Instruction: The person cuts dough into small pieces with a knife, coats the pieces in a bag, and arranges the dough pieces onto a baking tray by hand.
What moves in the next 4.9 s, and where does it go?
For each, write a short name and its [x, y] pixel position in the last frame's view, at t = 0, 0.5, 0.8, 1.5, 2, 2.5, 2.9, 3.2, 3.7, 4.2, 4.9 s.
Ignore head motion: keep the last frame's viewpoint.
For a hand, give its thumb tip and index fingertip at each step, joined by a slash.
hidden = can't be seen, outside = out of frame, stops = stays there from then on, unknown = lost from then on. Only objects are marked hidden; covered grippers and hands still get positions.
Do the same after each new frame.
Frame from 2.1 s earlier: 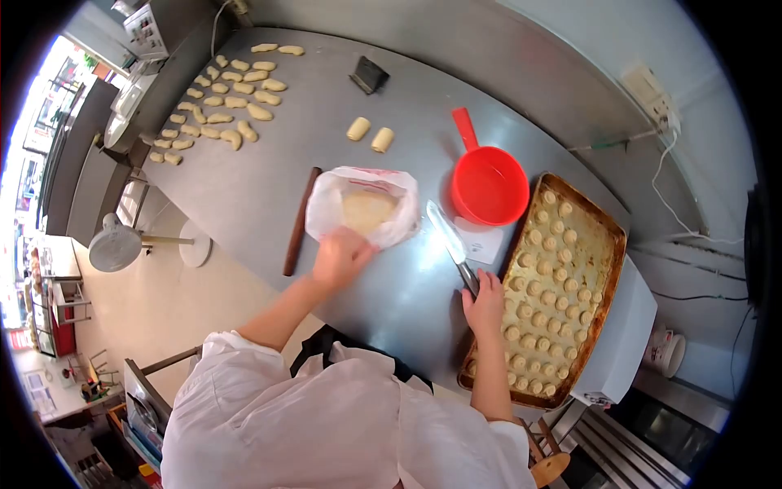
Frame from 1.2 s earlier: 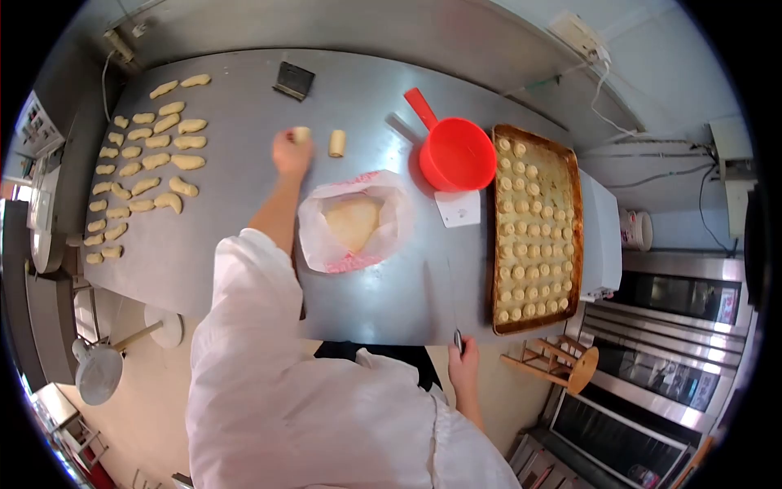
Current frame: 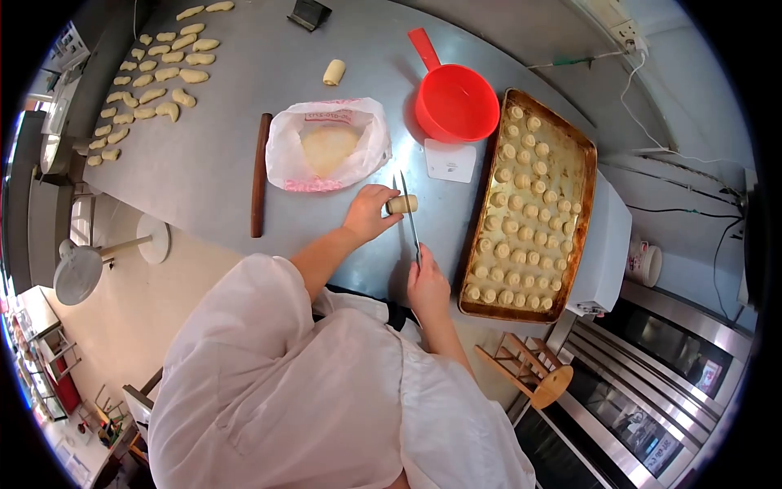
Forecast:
kitchen knife with dark handle: [412, 225] [407, 225] [406, 221] [428, 213] [417, 235] [448, 246] [459, 248] [438, 244] [433, 241] [458, 237] [458, 221]
short rolled dough piece: [334, 72] [334, 72] [334, 72] [334, 72] [347, 71] [385, 94] [440, 221] [438, 222] [436, 222] stops
left hand: [398, 216]/[398, 194] [396, 215]/[395, 198] [396, 215]/[396, 197] [335, 61]/[322, 47] [349, 79]/[342, 62] [377, 83]/[392, 89] [432, 233]/[446, 207] [427, 234]/[432, 213] stops
right hand: [415, 263]/[422, 244] [411, 264]/[420, 250] [409, 259]/[416, 249] [423, 255]/[432, 239] [413, 275]/[423, 258] [435, 288]/[447, 274] [449, 284]/[461, 270] [435, 283]/[446, 269] [429, 277]/[437, 272] [446, 275]/[464, 261] [442, 231]/[444, 210]

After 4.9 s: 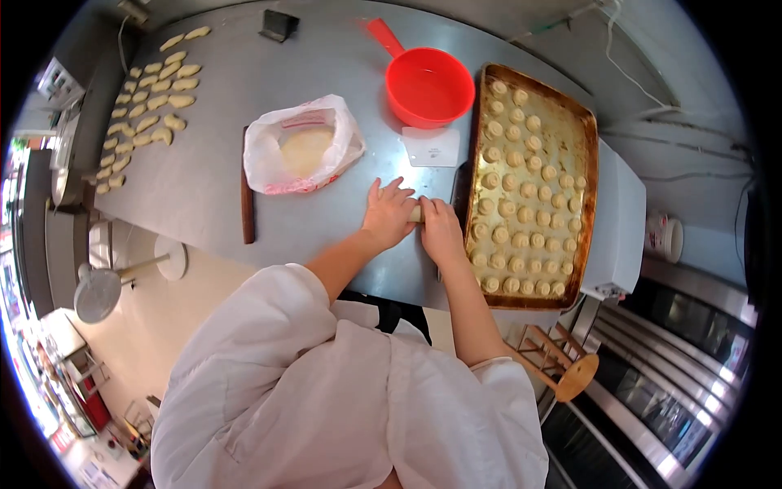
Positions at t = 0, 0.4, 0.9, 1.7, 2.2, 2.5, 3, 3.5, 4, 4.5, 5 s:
short rolled dough piece: [417, 213] [407, 220] [342, 190] [332, 196] [339, 177] [328, 207] [262, 151] [278, 154] [294, 156] [466, 182] [569, 148]
small round dough piece: hidden [421, 223] [416, 149] [430, 87] [377, 161] [342, 200] [298, 132] [320, 140] [348, 149] [506, 211] [576, 165]
left hand: [411, 223]/[414, 203] [404, 233]/[407, 210] [350, 193]/[349, 183] [331, 206]/[338, 186] [330, 179]/[348, 170] [325, 204]/[343, 198] [271, 163]/[269, 145] [300, 171]/[302, 155] [285, 158]/[304, 152] [462, 184]/[463, 174] [562, 154]/[562, 143]
right hand: [429, 220]/[427, 198] [418, 231]/[423, 215] [413, 154]/[418, 136] [430, 88]/[430, 77] [380, 169]/[374, 144] [343, 212]/[338, 187] [299, 133]/[298, 123] [321, 143]/[321, 134] [361, 144]/[350, 140] [518, 216]/[506, 207] [575, 167]/[587, 158]

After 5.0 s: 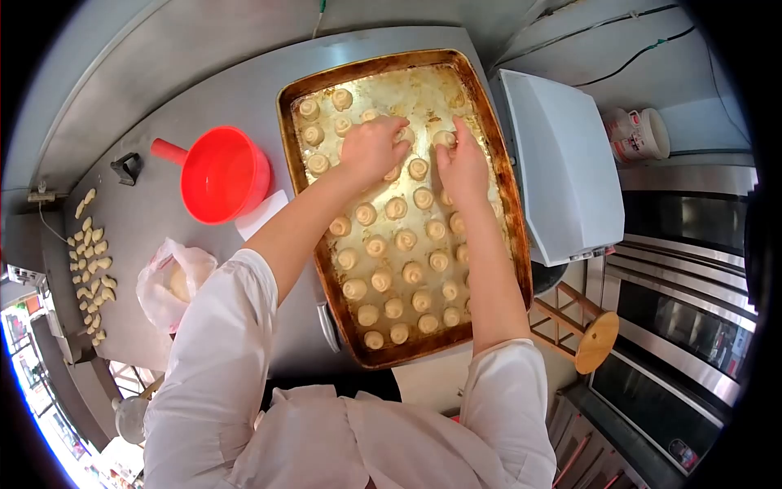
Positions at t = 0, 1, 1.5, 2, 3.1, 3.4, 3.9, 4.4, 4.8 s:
short rolled dough piece: [254, 296] [254, 296] [254, 296] [256, 295] [179, 335] [194, 332] [192, 336] [180, 332] [190, 342]
small round dough piece: hidden hidden hidden [251, 299] [190, 209] [224, 180] [203, 176] [158, 355] [167, 363]
left hand: [407, 144]/[405, 126] [418, 151]/[413, 124] [312, 320]/[303, 293] [250, 312]/[229, 296] [166, 350]/[163, 331] [177, 349]/[176, 325] [173, 356]/[178, 334] [161, 351]/[166, 333] [174, 360]/[177, 343]
right hand: [441, 147]/[456, 122] [447, 153]/[463, 128] [352, 316]/[356, 299] [254, 308]/[244, 290] [188, 216]/[187, 194] [221, 180]/[224, 169] [199, 178]/[199, 160] [164, 360]/[151, 349] [173, 369]/[161, 356]

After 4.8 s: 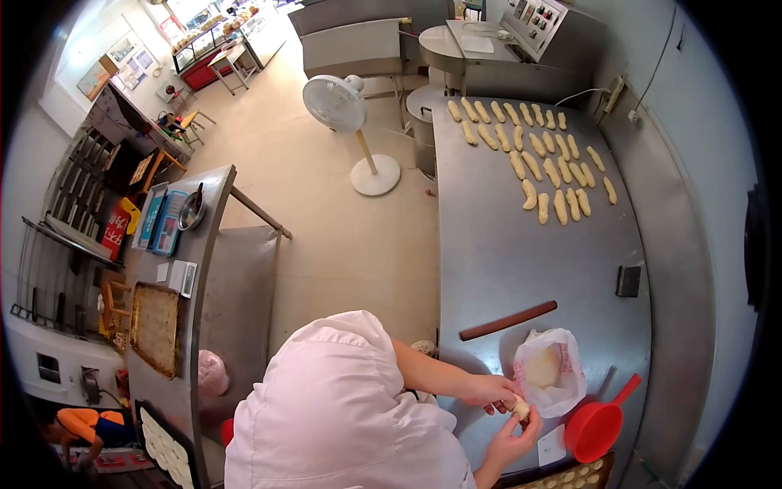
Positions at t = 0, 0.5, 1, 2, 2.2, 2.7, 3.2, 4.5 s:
short rolled dough piece: [513, 402] [520, 392] [534, 392] [559, 389] [553, 428] outside outside outside
small round dough piece: [523, 410] [549, 415] [551, 418] [556, 424] [541, 460] outside outside outside
left hand: [515, 403]/[523, 402] [513, 394]/[522, 388] [550, 361]/[557, 354] [561, 377]/[561, 389] [557, 414]/[555, 422] outside outside [542, 370]/[554, 362]
right hand: [517, 417]/[531, 407] [540, 418]/[555, 412] [562, 371]/[567, 365] [555, 434]/[557, 419] [536, 468]/[541, 456] outside outside outside

